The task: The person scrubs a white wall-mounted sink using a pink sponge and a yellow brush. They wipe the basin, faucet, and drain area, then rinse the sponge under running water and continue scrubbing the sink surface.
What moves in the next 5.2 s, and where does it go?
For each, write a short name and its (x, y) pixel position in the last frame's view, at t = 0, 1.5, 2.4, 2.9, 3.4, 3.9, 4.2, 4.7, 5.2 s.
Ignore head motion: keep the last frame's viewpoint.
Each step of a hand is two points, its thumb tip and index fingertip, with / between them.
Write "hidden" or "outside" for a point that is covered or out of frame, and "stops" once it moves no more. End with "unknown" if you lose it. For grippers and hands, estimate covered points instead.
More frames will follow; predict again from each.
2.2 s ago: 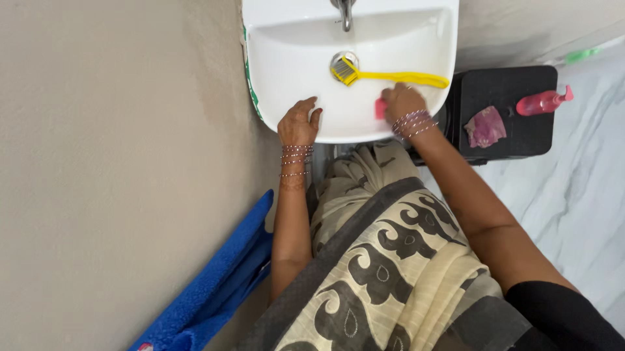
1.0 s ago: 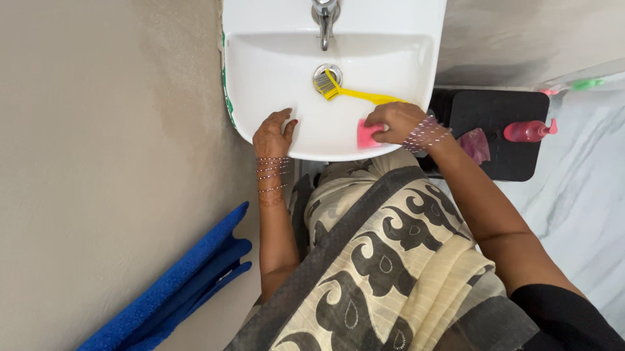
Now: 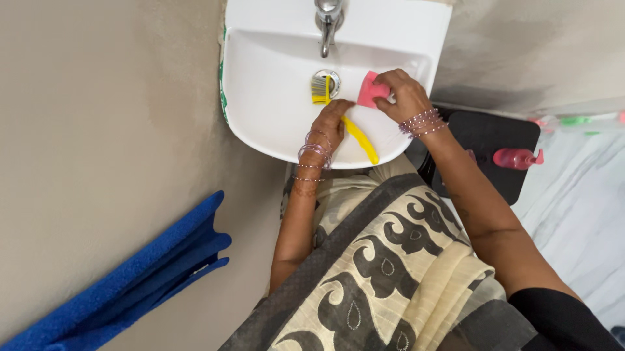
pink sponge: (372, 90) (333, 57) (335, 57) (326, 61) (335, 66) (365, 9) (377, 5) outside (362, 21)
chrome faucet handle: (329, 5) outside outside outside stops
left hand: (341, 121)/(351, 103) (322, 57)/(326, 49) (322, 61)/(325, 51) (318, 59)/(319, 61) (319, 62)/(326, 57) (326, 57)/(337, 45) (325, 56)/(336, 44) (324, 62)/(327, 52) (352, 70)/(359, 59)
right hand: (378, 101)/(378, 84) (333, 1)/outside (329, 9)/outside (323, 77)/(337, 51) (344, 43)/(336, 54) (358, 28)/(373, 4) (370, 21)/(385, 5) (373, 15)/(382, 1) (365, 34)/(371, 15)

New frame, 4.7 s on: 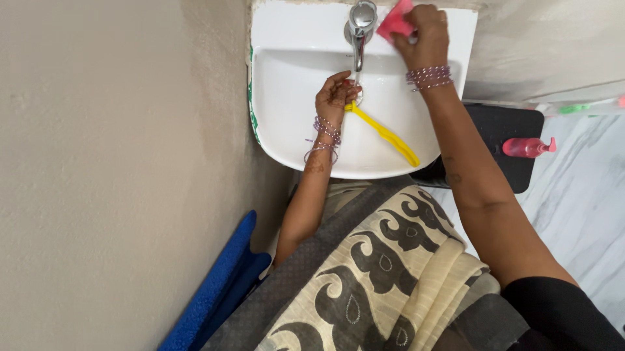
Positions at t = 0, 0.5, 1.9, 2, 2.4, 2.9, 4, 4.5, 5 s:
pink sponge: (395, 22) (388, 45) (388, 35) (388, 35) (396, 26) (394, 40) (433, 32) (451, 19) (450, 43)
left hand: (347, 83)/(349, 73) (378, 90)/(384, 79) (380, 34)/(379, 3) (384, 26)/(372, 1) (378, 31)/(361, 1) (378, 32)/(364, 3) (411, 37)/(427, 18) (421, 48)/(441, 17) (424, 56)/(442, 32)
right hand: (398, 39)/(408, 25) (391, 57)/(397, 39) (392, 48)/(393, 34) (394, 47)/(393, 31) (406, 43)/(404, 30) (401, 52)/(403, 38) (440, 41)/(438, 27) (456, 35)/(461, 22) (453, 51)/(456, 38)

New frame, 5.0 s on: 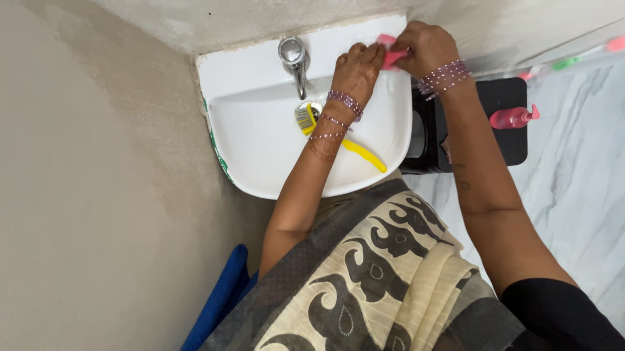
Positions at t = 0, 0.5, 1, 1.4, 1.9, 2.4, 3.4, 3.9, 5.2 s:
pink sponge: (391, 52) (389, 78) (381, 117) (378, 110) (370, 107) (362, 107) (337, 74) (332, 58) (329, 60)
left hand: (370, 68)/(381, 42) (368, 106)/(380, 82) (362, 129)/(379, 116) (364, 137)/(378, 106) (354, 139)/(364, 111) (336, 139)/(347, 121) (355, 125)/(342, 88) (357, 117)/(339, 79) (359, 123)/(349, 92)
right hand: (395, 60)/(393, 48) (397, 91)/(393, 84) (387, 114)/(386, 112) (381, 108)/(383, 106) (378, 110)/(375, 107) (370, 112)/(369, 108) (348, 86)/(341, 70) (346, 67)/(340, 59) (337, 60)/(335, 60)

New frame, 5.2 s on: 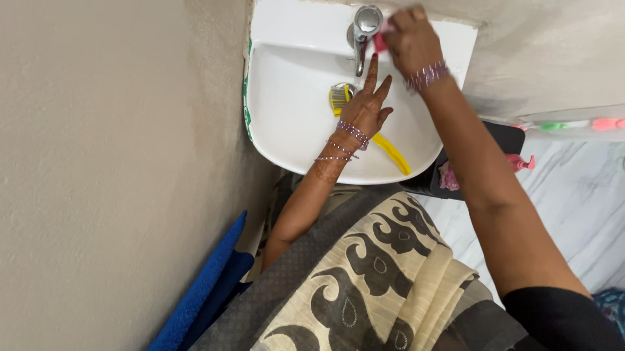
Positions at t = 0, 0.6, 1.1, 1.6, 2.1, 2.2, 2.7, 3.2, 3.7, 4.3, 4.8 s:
pink sponge: (383, 38) (387, 28) (393, 34) (403, 43) (347, 86) (338, 89) (321, 30) (312, 6) outside outside outside
left hand: (388, 111)/(389, 77) (386, 114)/(389, 80) (384, 116)/(387, 84) (365, 110)/(363, 86) (347, 98)/(342, 65) (337, 103)/(335, 67) (319, 45)/(314, 11) (307, 3)/outside (290, 2)/outside (276, 28)/outside (270, 38)/outside
right hand: (390, 41)/(388, 40) (400, 37)/(394, 33) (405, 44)/(399, 38) (411, 53)/(406, 44) (356, 96)/(354, 87) (346, 98)/(345, 88) (327, 28)/(329, 33) outside/(330, 0) outside (284, 2)/outside (275, 7)/outside

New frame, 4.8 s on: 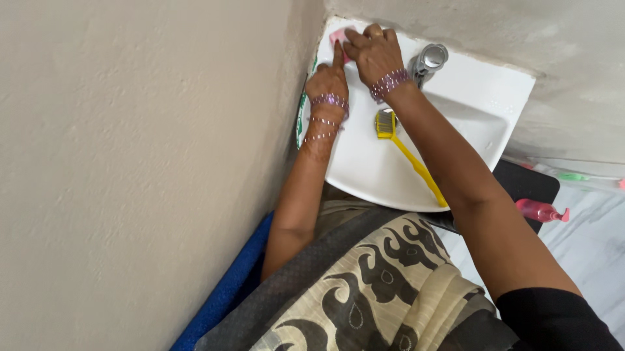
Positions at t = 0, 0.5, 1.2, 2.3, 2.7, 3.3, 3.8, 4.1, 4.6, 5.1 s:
pink sponge: (342, 43) (341, 59) (334, 81) (331, 93) (340, 112) (325, 128) (319, 99) (317, 98) (324, 169) (360, 194)
left hand: (336, 75)/(334, 41) (334, 93)/(334, 61) (335, 116)/(324, 87) (328, 132)/(327, 99) (324, 134)/(333, 110) (310, 135)/(312, 103) (309, 123)/(308, 103) (310, 123)/(311, 103) (316, 123)/(325, 108) (358, 168)/(359, 167)
right hand: (354, 54)/(348, 45) (351, 72)/(346, 65) (341, 105)/(336, 87) (336, 117)/(332, 102) (344, 131)/(339, 116) (320, 135)/(318, 122) (321, 111)/(322, 99) (319, 109)/(321, 98) (327, 168)/(321, 159) (368, 196)/(356, 188)

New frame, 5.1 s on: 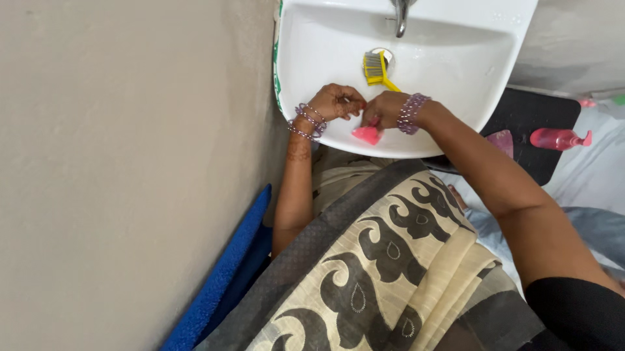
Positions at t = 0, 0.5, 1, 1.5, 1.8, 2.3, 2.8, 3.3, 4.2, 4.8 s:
pink sponge: (368, 133) (378, 140) (355, 138) (367, 142) (367, 140) (359, 105) (387, 127) (423, 101) (411, 88) (403, 114)
yellow scrub brush: (394, 90) (394, 90) (394, 90) (394, 90) (394, 90) (394, 90) (394, 90) (408, 96) (356, 90) (350, 88)
left hand: (361, 104)/(363, 103) (368, 131)/(370, 128) (345, 131)/(346, 128) (357, 134)/(358, 135) (357, 137)/(360, 136) (353, 103)/(359, 95) (352, 104)/(355, 95) (389, 119)/(402, 101) (351, 108)/(354, 91) (351, 104)/(351, 89)
right hand: (378, 133)/(363, 128) (388, 139)/(378, 135) (367, 139)/(354, 134) (372, 147)/(368, 140) (378, 140)/(370, 138) (365, 102)/(370, 108) (390, 128)/(392, 134) (430, 116)/(431, 102) (407, 95)/(419, 84) (407, 111)/(404, 109)

